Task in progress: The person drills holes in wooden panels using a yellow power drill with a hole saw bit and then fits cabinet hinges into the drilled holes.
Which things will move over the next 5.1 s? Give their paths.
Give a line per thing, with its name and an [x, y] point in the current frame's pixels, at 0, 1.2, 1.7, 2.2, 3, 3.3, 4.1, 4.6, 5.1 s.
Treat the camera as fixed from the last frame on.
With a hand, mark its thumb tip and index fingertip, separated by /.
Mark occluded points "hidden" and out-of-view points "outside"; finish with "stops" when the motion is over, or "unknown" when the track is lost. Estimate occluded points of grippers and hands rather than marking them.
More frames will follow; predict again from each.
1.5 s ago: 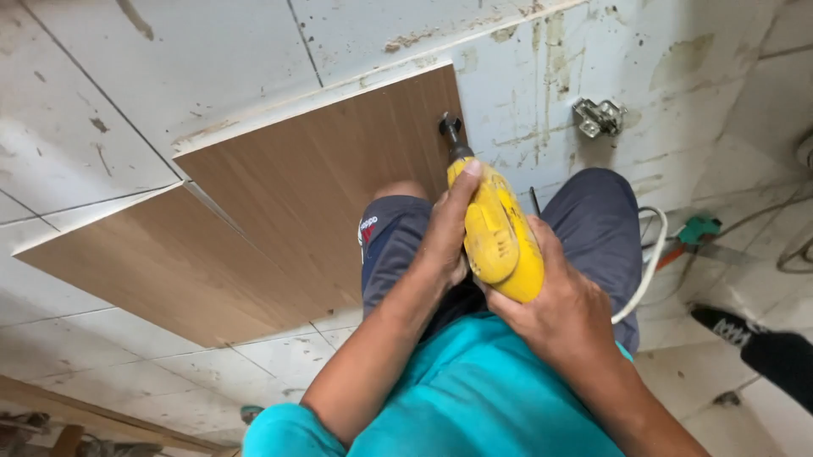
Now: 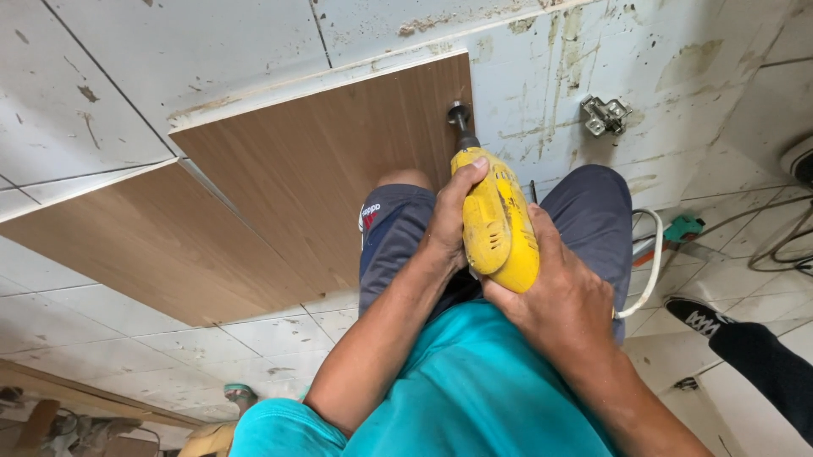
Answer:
left hand: [484, 162]/[509, 175] [477, 152]/[504, 172] [475, 152]/[512, 174] [467, 151]/[505, 165] stops
right hand: [490, 287]/[535, 205] [491, 289]/[535, 203] [493, 291]/[534, 202] [486, 289]/[528, 197] [497, 288]/[534, 194] [492, 288]/[533, 197] [510, 282]/[542, 193] [495, 282]/[527, 192] [510, 277]/[538, 187]

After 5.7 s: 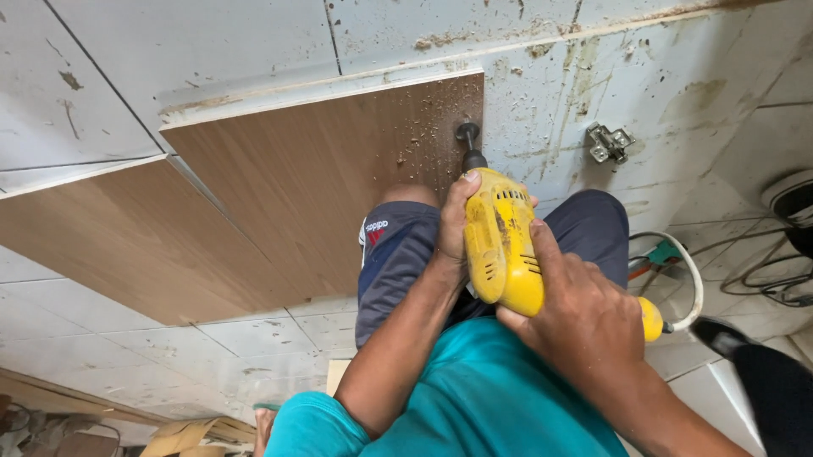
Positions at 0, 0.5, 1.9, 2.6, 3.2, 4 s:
yellow power drill: [503, 239] [515, 234] [511, 239] [516, 230] [513, 235] [520, 231]
right hand: [504, 314]/[539, 225] [518, 306]/[550, 215] [511, 316]/[546, 226] [520, 305]/[549, 211] [517, 313]/[547, 221] [526, 310]/[554, 212]

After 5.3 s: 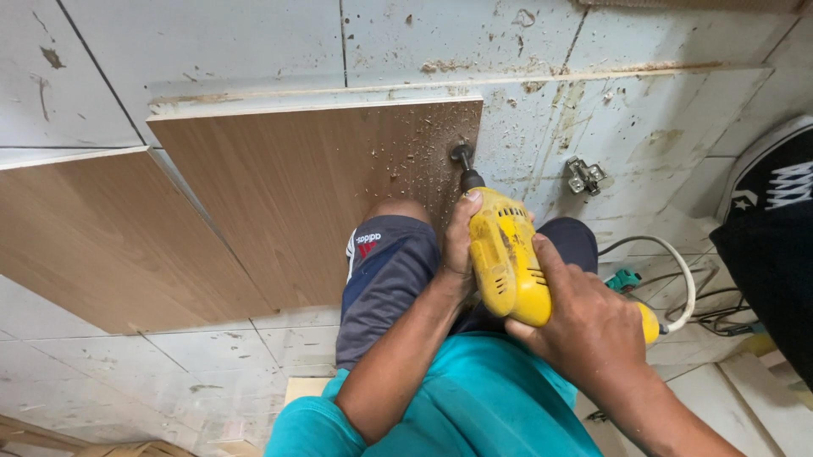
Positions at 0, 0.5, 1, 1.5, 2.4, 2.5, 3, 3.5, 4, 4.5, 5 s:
yellow power drill: [508, 254] [506, 243] [520, 247] [513, 249] [514, 362] [513, 369] outside [606, 413] outside outside [592, 451]
left hand: [475, 197]/[518, 207] [470, 186]/[518, 197] [480, 191]/[527, 201] [476, 191]/[522, 200] [482, 260]/[496, 286] [483, 266]/[497, 294] outside outside outside/[771, 453] outside [653, 431]/[679, 410]
right hand: [510, 328]/[541, 242] [508, 318]/[539, 224] [528, 320]/[552, 227] [514, 326]/[543, 231] [518, 435]/[561, 376] [508, 437]/[560, 383] [526, 438]/[565, 372] [574, 431]/[635, 404] [611, 432]/[661, 401] [578, 420]/[616, 381] [573, 430]/[580, 393]

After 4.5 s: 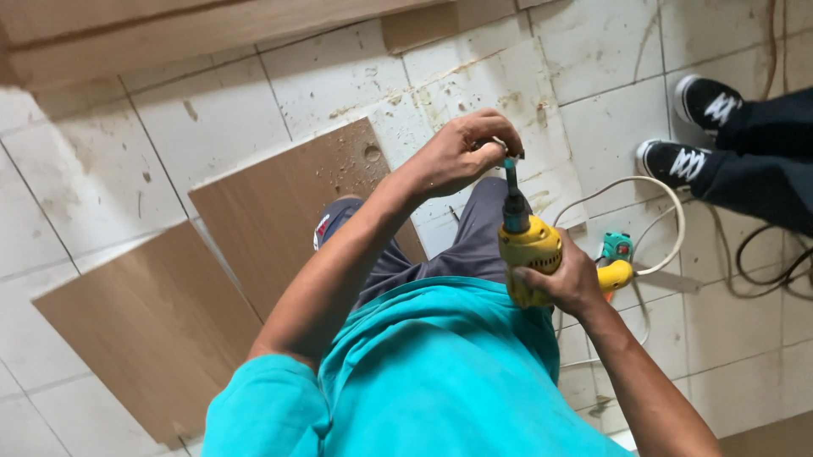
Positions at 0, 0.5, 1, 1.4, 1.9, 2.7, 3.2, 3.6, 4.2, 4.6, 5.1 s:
yellow power drill: [530, 251] [508, 268] [504, 264] [498, 248] [485, 237] [412, 177] [406, 173] [386, 165] [378, 160] [367, 160] [372, 151]
left hand: [504, 150]/[526, 151] [477, 173]/[477, 146] [468, 156]/[466, 154] [393, 165]/[356, 162] [400, 181]/[380, 153] [379, 149]/[395, 153] [376, 150]/[393, 155] [354, 152]/[379, 160] [369, 136]/[395, 148] [352, 132]/[384, 144] [354, 126]/[385, 137]
right hand: [515, 277]/[539, 238] [508, 282]/[513, 261] [500, 276]/[516, 261] [485, 254]/[497, 253] [474, 245]/[490, 238] [409, 210]/[422, 156] [398, 197]/[411, 149] [376, 189]/[390, 142] [370, 184]/[378, 135] [362, 187]/[368, 136] [366, 177]/[369, 124]

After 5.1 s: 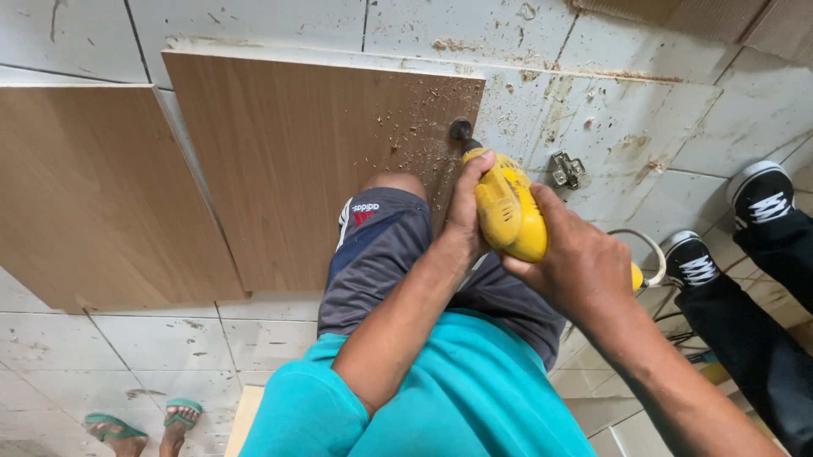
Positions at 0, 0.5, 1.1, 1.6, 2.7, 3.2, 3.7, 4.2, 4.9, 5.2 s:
yellow power drill: [508, 207] [493, 211] [516, 198] [504, 212] [524, 197] [505, 200] [509, 186] [511, 202] [516, 188] [518, 197]
left hand: [502, 151]/[515, 160] [487, 157]/[504, 163] [504, 141]/[520, 146] [496, 164]/[509, 162] [504, 143]/[518, 149] [498, 149]/[511, 152] [494, 132]/[513, 140] [487, 154]/[520, 164] [487, 141]/[516, 149] [490, 150]/[517, 158]
right hand: [497, 261]/[537, 188] [490, 267]/[519, 199] [512, 253]/[543, 176] [500, 276]/[530, 197] [517, 254]/[548, 177] [500, 257]/[532, 186] [505, 249]/[536, 163] [523, 269]/[543, 185] [525, 257]/[545, 166] [528, 263]/[547, 178]

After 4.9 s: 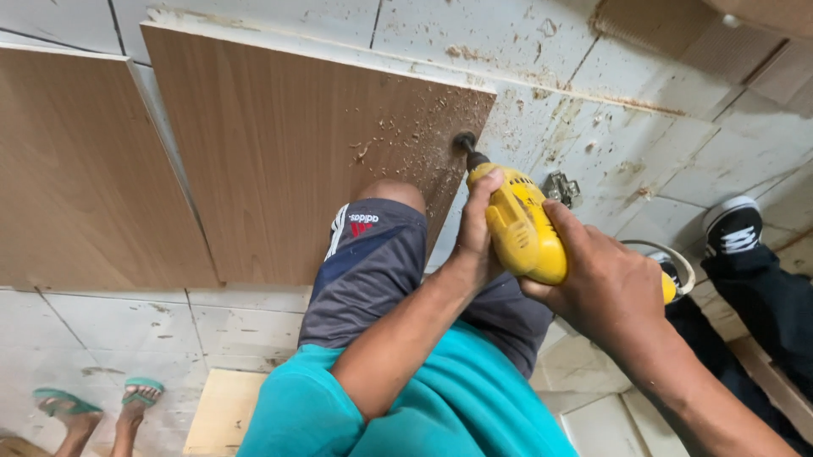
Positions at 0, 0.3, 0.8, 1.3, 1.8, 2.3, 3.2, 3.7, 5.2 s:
yellow power drill: [521, 223] [522, 232] [507, 229] [528, 263] [560, 384] [643, 428] [595, 382] [617, 420] [559, 421]
left hand: [498, 174]/[525, 182] [500, 183]/[524, 190] [485, 179]/[514, 188] [510, 213]/[525, 210] [654, 385]/[633, 389] [716, 441]/[764, 434] [766, 375]/[796, 380] [685, 395]/[676, 387] [621, 367]/[608, 349]
right hand: [522, 292]/[553, 205] [523, 296]/[553, 216] [507, 297]/[537, 214] [533, 331]/[566, 259] [559, 375]/[565, 318] [572, 402]/[631, 344] [568, 402]/[618, 352] [565, 402]/[612, 349] [519, 410]/[579, 369]

